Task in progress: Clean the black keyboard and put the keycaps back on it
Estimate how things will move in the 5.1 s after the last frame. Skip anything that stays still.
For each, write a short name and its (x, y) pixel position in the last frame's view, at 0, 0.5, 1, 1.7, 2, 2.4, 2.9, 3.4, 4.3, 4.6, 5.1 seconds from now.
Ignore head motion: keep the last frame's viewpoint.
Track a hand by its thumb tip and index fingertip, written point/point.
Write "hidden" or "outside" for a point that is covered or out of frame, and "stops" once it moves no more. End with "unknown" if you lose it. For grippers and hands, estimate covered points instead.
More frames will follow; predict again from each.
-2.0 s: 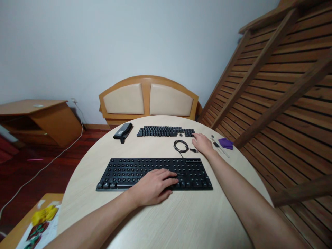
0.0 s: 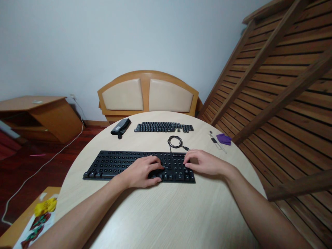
black keyboard: (140, 166) (140, 166) (140, 166) (140, 166) (140, 166) (140, 166) (140, 166) (140, 166) (164, 162) (169, 159) (168, 159)
small black keycap: (186, 167) (186, 171) (186, 171) (186, 171) (186, 171) (186, 171) (186, 171) (208, 165) stops
left hand: (160, 181)/(164, 171) (160, 180)/(163, 171) (160, 180)/(163, 170) (160, 180)/(163, 170) (160, 180)/(163, 170) (160, 180)/(164, 171) (160, 180)/(164, 170) (161, 180)/(164, 171) (158, 176)/(163, 160) (163, 172)/(166, 161) (164, 171)/(166, 161)
right hand: (185, 166)/(185, 167) (184, 171)/(179, 153) (184, 171)/(179, 152) (184, 171)/(178, 152) (184, 171)/(178, 152) (184, 171)/(179, 152) (184, 171)/(178, 152) (180, 159)/(177, 153) (203, 146)/(203, 151) (201, 140)/(203, 144) (189, 135)/(189, 130)

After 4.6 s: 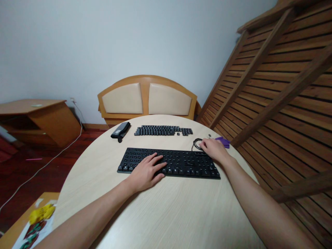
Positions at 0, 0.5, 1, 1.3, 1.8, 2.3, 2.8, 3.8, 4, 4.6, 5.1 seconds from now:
black keyboard: (169, 163) (168, 162) (168, 162) (161, 160) stops
small black keycap: (187, 133) (187, 133) (188, 139) (195, 149) (200, 162) (200, 164) (200, 165) stops
left hand: (163, 175)/(166, 164) (164, 175)/(166, 164) (162, 174)/(164, 164) (158, 171)/(158, 162) (194, 178)/(194, 168) (192, 178)/(195, 170) stops
right hand: (201, 143)/(202, 147) (189, 138)/(188, 133) (189, 139)/(188, 140) (195, 150)/(194, 151) (198, 165)/(199, 164) (198, 167)/(198, 166) (198, 168)/(200, 166) (196, 163)/(193, 150) stops

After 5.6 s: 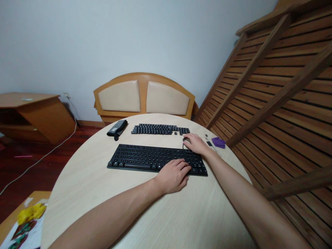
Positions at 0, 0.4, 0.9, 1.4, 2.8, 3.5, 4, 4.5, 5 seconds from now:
small black keycap: (181, 133) (181, 133) (185, 143) (186, 161) (186, 163) (185, 166) stops
left hand: (188, 179)/(191, 169) (189, 179)/(192, 168) (188, 177)/(191, 167) (184, 166)/(184, 161) (183, 169)/(185, 165) (184, 170)/(185, 170) (182, 170)/(185, 169) (183, 171)/(184, 171) (184, 171)/(183, 173)
right hand: (184, 142)/(183, 137) (181, 138)/(180, 134) (185, 145)/(184, 144) (183, 164)/(184, 163) (186, 157)/(180, 151) (184, 163)/(179, 152) (185, 164)/(179, 152) (184, 165)/(179, 153) (185, 167)/(180, 153)

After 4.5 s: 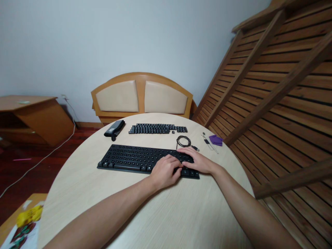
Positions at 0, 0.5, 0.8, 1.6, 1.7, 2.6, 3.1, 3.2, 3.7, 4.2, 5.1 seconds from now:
small black keycap: (173, 132) (173, 132) (173, 132) (173, 132) (173, 132) (174, 139) (173, 162) (172, 163) (173, 165) (173, 165) (172, 162)
left hand: (180, 170)/(182, 169) (181, 170)/(181, 171) (181, 171)/(181, 172) (173, 142)/(174, 141) (172, 138)/(173, 136) (173, 140)/(175, 139) (170, 165)/(175, 162) (171, 165)/(174, 162) (171, 168)/(174, 165) (172, 168)/(175, 165) (171, 163)/(175, 162)

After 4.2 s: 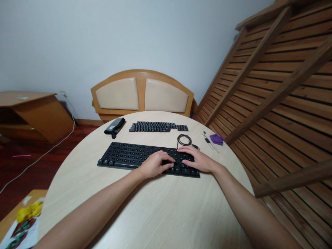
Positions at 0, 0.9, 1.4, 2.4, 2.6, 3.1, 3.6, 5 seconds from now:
left hand: (172, 166)/(176, 163) (171, 161)/(175, 160) (172, 164)/(175, 161) (173, 166)/(175, 166) (173, 166)/(174, 166) (173, 167)/(172, 168) (173, 170)/(172, 169) (167, 138)/(170, 137)

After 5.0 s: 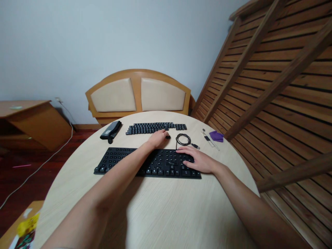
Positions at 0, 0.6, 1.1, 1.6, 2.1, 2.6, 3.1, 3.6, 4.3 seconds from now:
long black keycap: (168, 137) (158, 158) (157, 163) (157, 163) (157, 165) stops
left hand: (165, 139)/(169, 137) (155, 158)/(159, 156) (155, 163)/(159, 163) (153, 163)/(158, 162) (153, 165)/(158, 163) (154, 166)/(158, 164) (155, 166)/(158, 168) (155, 177)/(158, 167) (152, 178)/(160, 163)
right hand: (184, 162)/(176, 153) (168, 164)/(162, 156) (162, 163)/(161, 162) (162, 165)/(161, 163) (162, 167)/(160, 164) (164, 167)/(159, 166) (164, 171)/(160, 168) (165, 179)/(161, 168) (166, 179)/(161, 167)

